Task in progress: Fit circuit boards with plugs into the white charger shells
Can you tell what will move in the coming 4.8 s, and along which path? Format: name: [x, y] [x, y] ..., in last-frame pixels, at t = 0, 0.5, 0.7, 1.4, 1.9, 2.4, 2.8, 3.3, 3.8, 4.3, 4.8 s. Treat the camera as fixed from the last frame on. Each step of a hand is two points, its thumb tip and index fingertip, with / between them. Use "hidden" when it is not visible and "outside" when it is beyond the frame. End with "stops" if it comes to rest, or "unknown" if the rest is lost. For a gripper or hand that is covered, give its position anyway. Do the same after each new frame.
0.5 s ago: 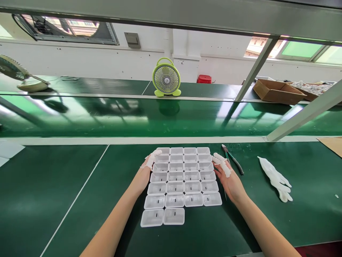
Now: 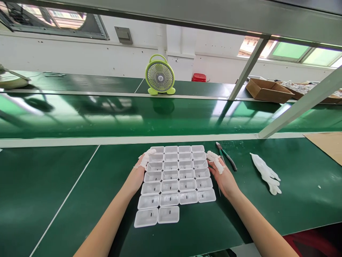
right hand: [214, 157]/[207, 151] [215, 157]/[208, 152] [215, 158]/[208, 152] [212, 160]/[209, 156] [211, 160]/[209, 156] [212, 161]/[211, 155] [208, 164]/[208, 157] [210, 164]/[208, 158] [194, 203]/[197, 200] outside/[168, 252] [172, 248]/[165, 240]

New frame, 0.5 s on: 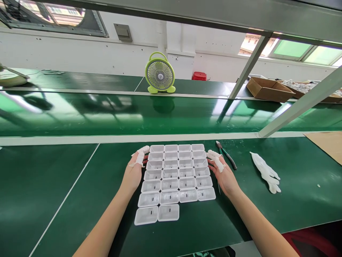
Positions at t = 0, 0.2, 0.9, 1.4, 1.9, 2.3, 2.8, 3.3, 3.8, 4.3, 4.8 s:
left hand: [143, 151]/[148, 148] [142, 151]/[145, 149] [139, 161]/[142, 151] [138, 163]/[143, 152] [134, 162]/[139, 151] [138, 163]/[142, 152] [140, 159]/[142, 150] [138, 162]/[141, 151] stops
right hand: [215, 156]/[208, 151] [215, 156]/[208, 151] [212, 158]/[209, 155] [211, 159]/[209, 155] [212, 160]/[211, 154] [208, 162]/[208, 156] [209, 163]/[208, 156] [194, 201]/[196, 198] [175, 256]/[168, 249] [172, 245]/[165, 238] [177, 234]/[170, 232]

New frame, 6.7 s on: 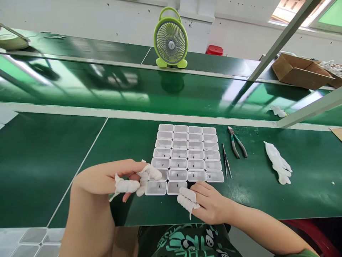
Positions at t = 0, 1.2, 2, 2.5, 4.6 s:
white charger shell: [156, 188] [156, 188] [156, 188] [156, 188] [189, 172]
left hand: [141, 184]/[154, 185] [152, 181]/[160, 180] [151, 183]/[163, 176] [149, 148]/[152, 138] [186, 184]/[182, 155]

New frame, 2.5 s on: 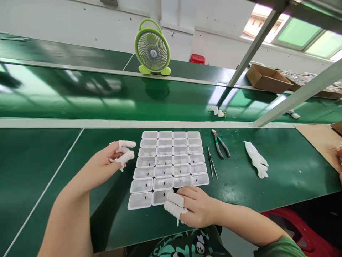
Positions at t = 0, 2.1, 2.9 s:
white charger shell: [140, 201] [171, 173] [182, 189]
circuit board with white plug: [218, 112] hidden [190, 197]
left hand: [131, 157]/[135, 146] [169, 190]/[162, 161] [183, 197]/[186, 165]

